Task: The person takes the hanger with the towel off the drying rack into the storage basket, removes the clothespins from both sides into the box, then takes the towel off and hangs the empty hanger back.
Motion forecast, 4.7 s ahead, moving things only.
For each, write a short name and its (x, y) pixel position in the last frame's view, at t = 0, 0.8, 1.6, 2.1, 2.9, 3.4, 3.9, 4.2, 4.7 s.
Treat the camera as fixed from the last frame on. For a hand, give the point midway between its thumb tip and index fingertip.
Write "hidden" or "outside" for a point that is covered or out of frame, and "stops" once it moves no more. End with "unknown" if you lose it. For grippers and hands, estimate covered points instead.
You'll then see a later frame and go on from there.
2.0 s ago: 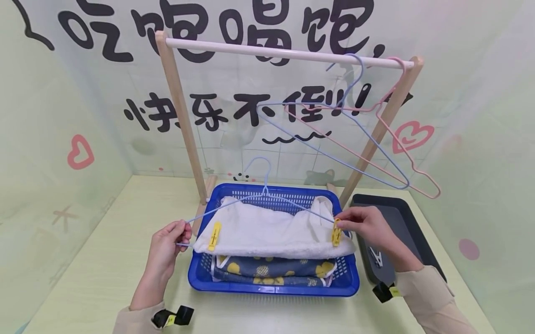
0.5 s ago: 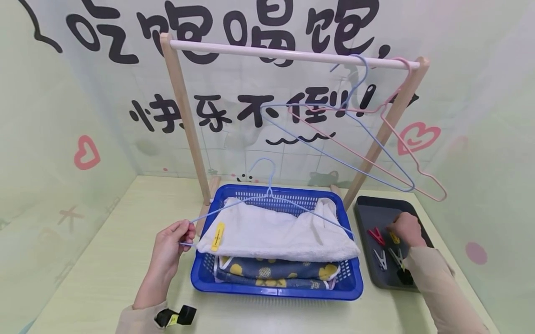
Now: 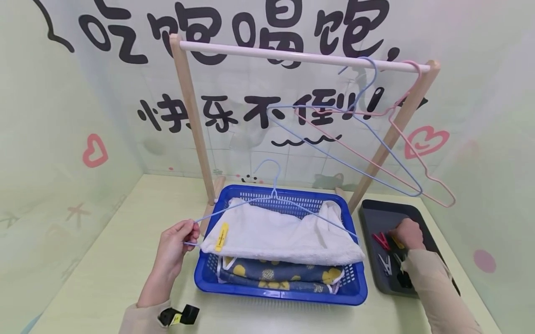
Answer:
yellow clothespin: (222, 237) (223, 236) (223, 237) (223, 236) (222, 240) (226, 231) (269, 221) (302, 220) (371, 230)
right hand: (384, 233) (372, 214) (276, 220) (227, 229) (217, 230) (222, 221) (263, 216) (295, 216) (363, 224)

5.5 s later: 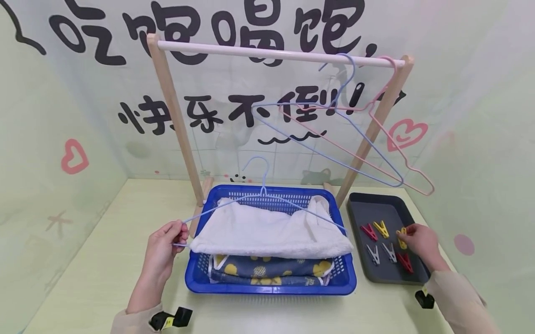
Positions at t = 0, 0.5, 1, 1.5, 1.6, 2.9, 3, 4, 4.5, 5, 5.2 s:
light blue wire hanger: (263, 197) (261, 193) (256, 185) (255, 177) (252, 174) (244, 172) (247, 173) (239, 178) (227, 173) stops
left hand: (178, 222) (176, 222) (171, 219) (170, 212) (168, 211) (159, 207) (160, 208) (148, 209) (138, 211) stops
right hand: (394, 235) (391, 241) (375, 220) (328, 226) (325, 232) (324, 222) (320, 217) (327, 269) (326, 280) (331, 275) (326, 255)

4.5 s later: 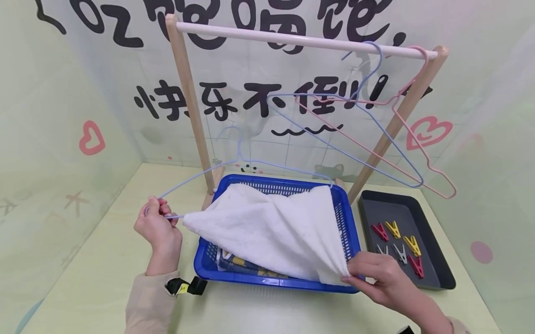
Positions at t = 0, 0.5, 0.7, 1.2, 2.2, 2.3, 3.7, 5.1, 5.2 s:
light blue wire hanger: (239, 163) (235, 161) (239, 162) (247, 162) (227, 151) (227, 151) (245, 167) (248, 166) (250, 168)
left hand: (151, 197) (148, 198) (150, 197) (152, 195) (140, 195) (141, 196) (151, 196) (155, 195) (158, 195)
right hand: (336, 279) (341, 274) (336, 253) (297, 223) (319, 259) (320, 264) (320, 244) (339, 202) (336, 196)

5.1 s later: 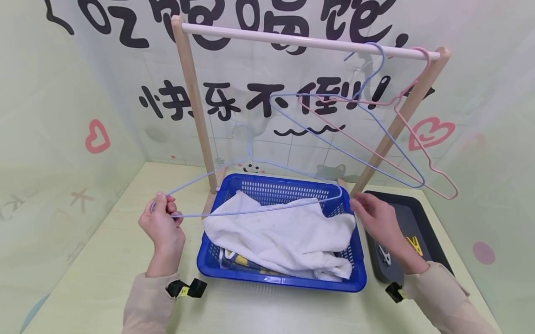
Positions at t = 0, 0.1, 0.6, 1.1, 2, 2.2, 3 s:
light blue wire hanger: (251, 165) (253, 168) (262, 172) (277, 146) (320, 87) (314, 98) (303, 99)
left hand: (159, 194) (163, 193) (171, 194) (181, 195) (207, 214) stops
right hand: (341, 202) (338, 195) (332, 201) (362, 185) (393, 151) (387, 156) (349, 169)

